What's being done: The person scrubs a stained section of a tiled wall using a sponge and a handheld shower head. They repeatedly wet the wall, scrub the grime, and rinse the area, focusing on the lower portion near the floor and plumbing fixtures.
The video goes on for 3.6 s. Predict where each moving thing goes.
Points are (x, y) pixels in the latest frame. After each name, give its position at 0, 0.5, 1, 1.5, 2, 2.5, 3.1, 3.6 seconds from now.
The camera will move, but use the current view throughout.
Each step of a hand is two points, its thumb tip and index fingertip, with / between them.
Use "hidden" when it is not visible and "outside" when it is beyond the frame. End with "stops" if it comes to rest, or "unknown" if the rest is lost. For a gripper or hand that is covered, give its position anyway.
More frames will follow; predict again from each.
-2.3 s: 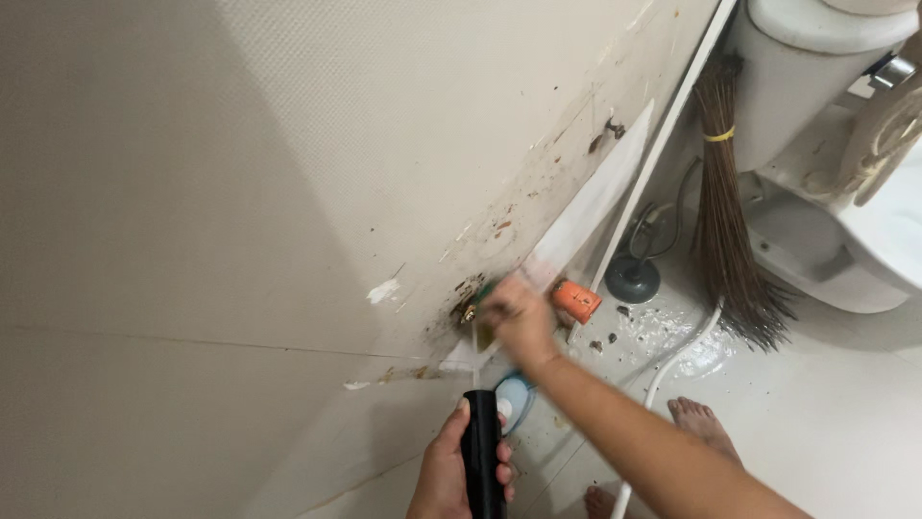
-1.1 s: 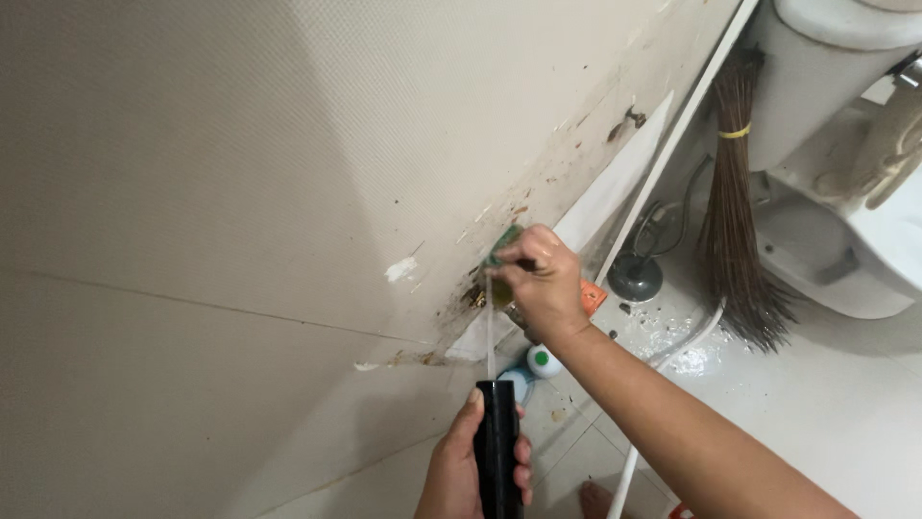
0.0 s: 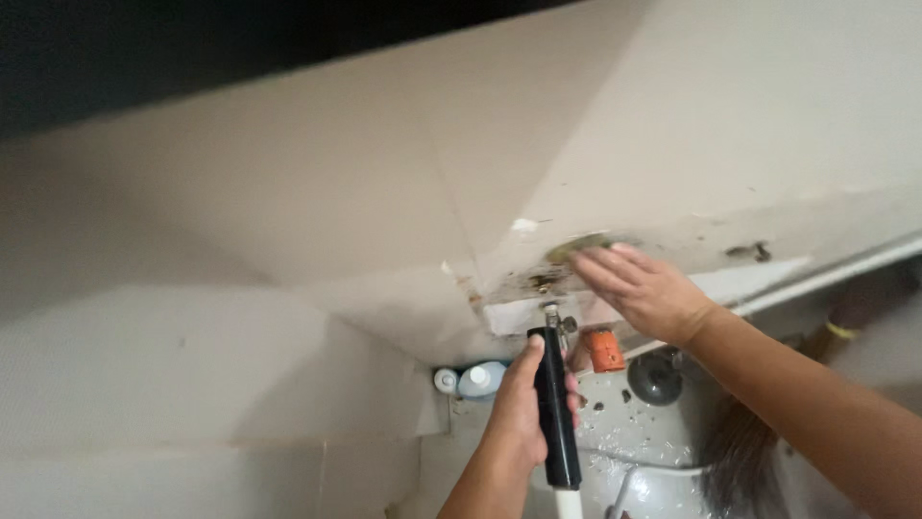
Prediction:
green and yellow sponge: (579, 249) (515, 272) (517, 287) (477, 312) (483, 318) (483, 344) (494, 335) (505, 363)
black handheld shower head with white hose: (553, 408) (562, 444) (508, 452) (469, 442) (470, 412) (477, 393) (466, 419) (468, 413)
left hand: (534, 339)/(559, 359) (531, 368)/(561, 391) (501, 383)/(518, 402) (459, 394)/(476, 403) (477, 390)/(483, 389) (483, 399)/(487, 390) (473, 394)/(480, 395) (474, 390)/(484, 384)
right hand: (608, 290)/(570, 264) (571, 304)/(515, 287) (509, 332)/(505, 288) (521, 391)/(471, 326) (508, 366)/(487, 340) (485, 352)/(478, 345) (509, 364)/(499, 339) (505, 390)/(498, 362)

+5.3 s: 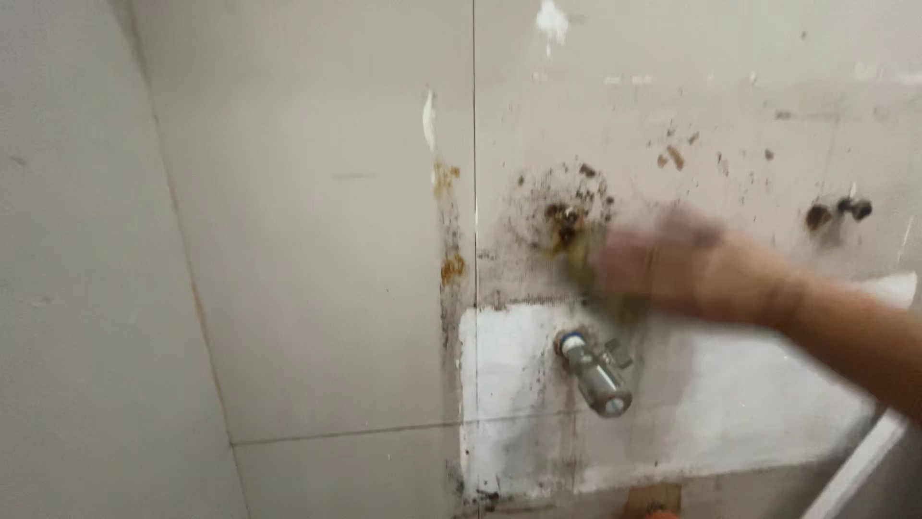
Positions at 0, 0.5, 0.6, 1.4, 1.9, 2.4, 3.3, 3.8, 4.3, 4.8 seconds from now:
green and yellow sponge: (599, 277) (545, 281) (498, 285) (583, 319) (560, 326) (532, 291) (472, 149) (448, 159) (439, 291) (583, 156)
black handheld shower head with white hose: hidden hidden hidden (461, 398) (460, 402) (452, 396) (445, 419) (438, 423) (443, 422) (451, 381)
right hand: (623, 249)/(564, 252) (607, 295)/(542, 299) (576, 305)/(517, 295) (631, 340)/(558, 338) (610, 340)/(544, 339) (617, 306)/(549, 303) (539, 223)/(446, 180) (525, 216)/(446, 178) (507, 281)/(436, 267) (570, 214)/(565, 154)

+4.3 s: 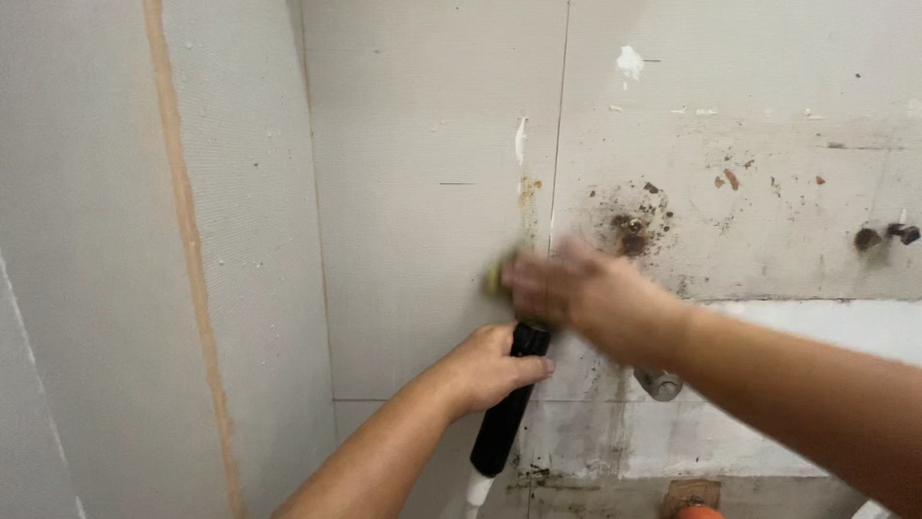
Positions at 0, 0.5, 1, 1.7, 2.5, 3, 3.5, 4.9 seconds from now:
green and yellow sponge: (511, 278) (664, 158) (681, 182) (623, 184) (634, 198) (589, 204) (557, 272) (646, 383)
black handheld shower head with white hose: (509, 399) (521, 363) (527, 364) (540, 356) (550, 360) (546, 355) (539, 366) (539, 394)
left hand: (547, 371)/(537, 366) (559, 321)/(547, 327) (567, 326)/(549, 322) (585, 325)/(561, 321) (592, 331)/(565, 319) (591, 329)/(566, 323) (581, 334)/(561, 329) (579, 364)/(544, 335)
right hand: (578, 274)/(511, 256) (645, 214)/(646, 155) (701, 205)/(700, 165) (678, 243)/(626, 195) (690, 237)/(621, 215) (662, 210)/(604, 218) (636, 314)/(585, 294) (678, 400)/(627, 376)

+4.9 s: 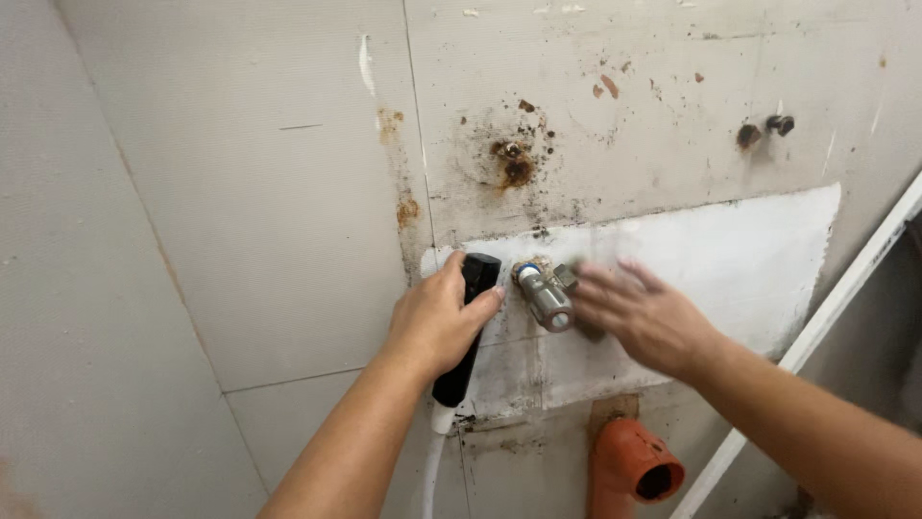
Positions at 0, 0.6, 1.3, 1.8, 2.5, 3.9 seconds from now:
green and yellow sponge: (583, 296) (745, 222) (732, 191) (869, 152) (688, 256) (778, 281)
black handheld shower head with white hose: (464, 330) (521, 317) (601, 315) (605, 311) (609, 317) (603, 350)
left hand: (500, 292)/(466, 265) (543, 320)/(509, 298) (646, 297)/(618, 268) (650, 294)/(620, 264) (655, 297)/(621, 269) (643, 330)/(609, 298)
right hand: (617, 308)/(565, 292) (725, 271)/(740, 215) (753, 228)/(747, 171) (817, 203)/(851, 131) (738, 273)/(746, 241) (729, 305)/(772, 277)

